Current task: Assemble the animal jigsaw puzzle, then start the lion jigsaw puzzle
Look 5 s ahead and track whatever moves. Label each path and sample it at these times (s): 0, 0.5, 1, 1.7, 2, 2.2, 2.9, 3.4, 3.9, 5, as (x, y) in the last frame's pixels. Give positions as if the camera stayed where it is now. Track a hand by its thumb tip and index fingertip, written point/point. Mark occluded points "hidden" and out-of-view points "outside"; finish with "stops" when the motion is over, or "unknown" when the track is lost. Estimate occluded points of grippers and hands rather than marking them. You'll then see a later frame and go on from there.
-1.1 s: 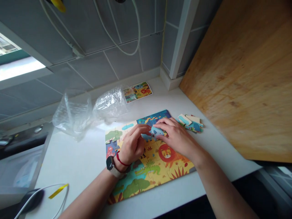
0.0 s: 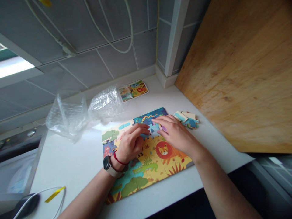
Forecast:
green, blue and cream puzzle piece: (181, 116) (181, 116) (181, 115) (142, 119) (137, 123) (139, 123) (139, 123) (139, 123) (138, 110) (161, 111)
left hand: (138, 136)/(150, 134) (138, 137)/(151, 135) (137, 137)/(149, 134) (108, 125)/(111, 119) (125, 134)/(131, 129) (128, 134)/(131, 124) (117, 131)/(123, 121) (119, 131)/(127, 125) stops
right hand: (158, 128)/(149, 119) (157, 130)/(149, 121) (178, 122)/(182, 115) (143, 117)/(144, 107) (139, 121)/(140, 116) (140, 120)/(140, 115) (139, 122)/(140, 117) (139, 122)/(141, 117) (140, 112)/(147, 106) (153, 104)/(155, 104)

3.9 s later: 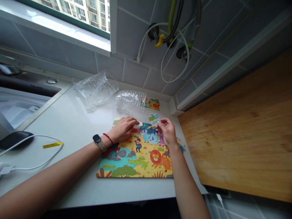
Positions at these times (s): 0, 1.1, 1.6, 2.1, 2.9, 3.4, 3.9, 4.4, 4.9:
green, blue and cream puzzle piece: (154, 119) (166, 129) (162, 129) (155, 130) stops
blue and cream puzzle piece: (181, 147) (181, 147) (181, 147) (181, 147) (181, 147) (181, 147) (181, 147) (178, 145) (157, 131)
right hand: (158, 121)/(161, 120) (166, 121)/(165, 122) (161, 122)/(160, 122) (154, 122)/(154, 123) (156, 122)/(155, 121) (155, 128)/(157, 120) (177, 141)/(179, 133) (181, 154)/(179, 145) (155, 137)/(152, 127)

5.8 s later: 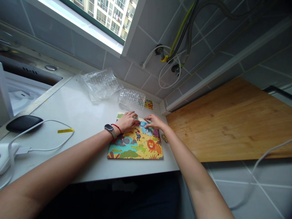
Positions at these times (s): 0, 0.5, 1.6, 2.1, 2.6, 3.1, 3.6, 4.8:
green and brown animal puzzle piece: (165, 139) (165, 139) (169, 138) (165, 136) (120, 127) (118, 125) stops
left hand: (136, 123)/(140, 123) (136, 123)/(139, 123) (135, 122)/(138, 124) (120, 104)/(126, 104) (115, 117)/(121, 116) (115, 119)/(118, 114) (116, 117)/(116, 119) (117, 127)/(121, 119)
right hand: (144, 128)/(143, 119) (145, 122)/(146, 118) (166, 145)/(166, 136) (163, 141)/(162, 132) (123, 133)/(121, 123) (122, 130)/(119, 121) (123, 128)/(124, 125) (123, 130)/(122, 125)

